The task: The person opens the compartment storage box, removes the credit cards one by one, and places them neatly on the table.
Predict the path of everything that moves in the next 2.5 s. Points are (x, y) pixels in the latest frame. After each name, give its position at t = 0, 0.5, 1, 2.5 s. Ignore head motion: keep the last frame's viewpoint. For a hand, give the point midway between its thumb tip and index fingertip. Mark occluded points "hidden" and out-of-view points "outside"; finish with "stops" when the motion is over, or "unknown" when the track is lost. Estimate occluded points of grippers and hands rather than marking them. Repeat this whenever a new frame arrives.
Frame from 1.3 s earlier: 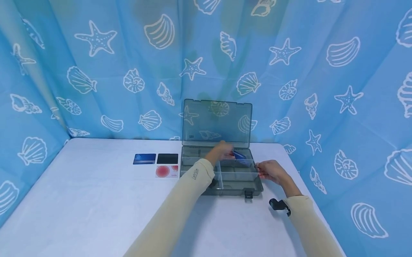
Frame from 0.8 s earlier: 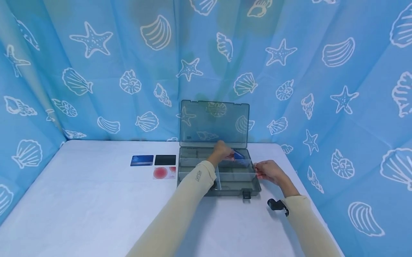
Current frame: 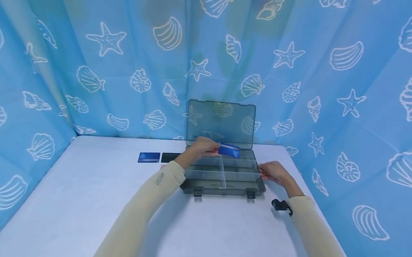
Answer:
blue credit card: (229, 151) (187, 151) (151, 165) (146, 169)
left hand: (222, 145) (182, 146) (146, 159) (139, 158)

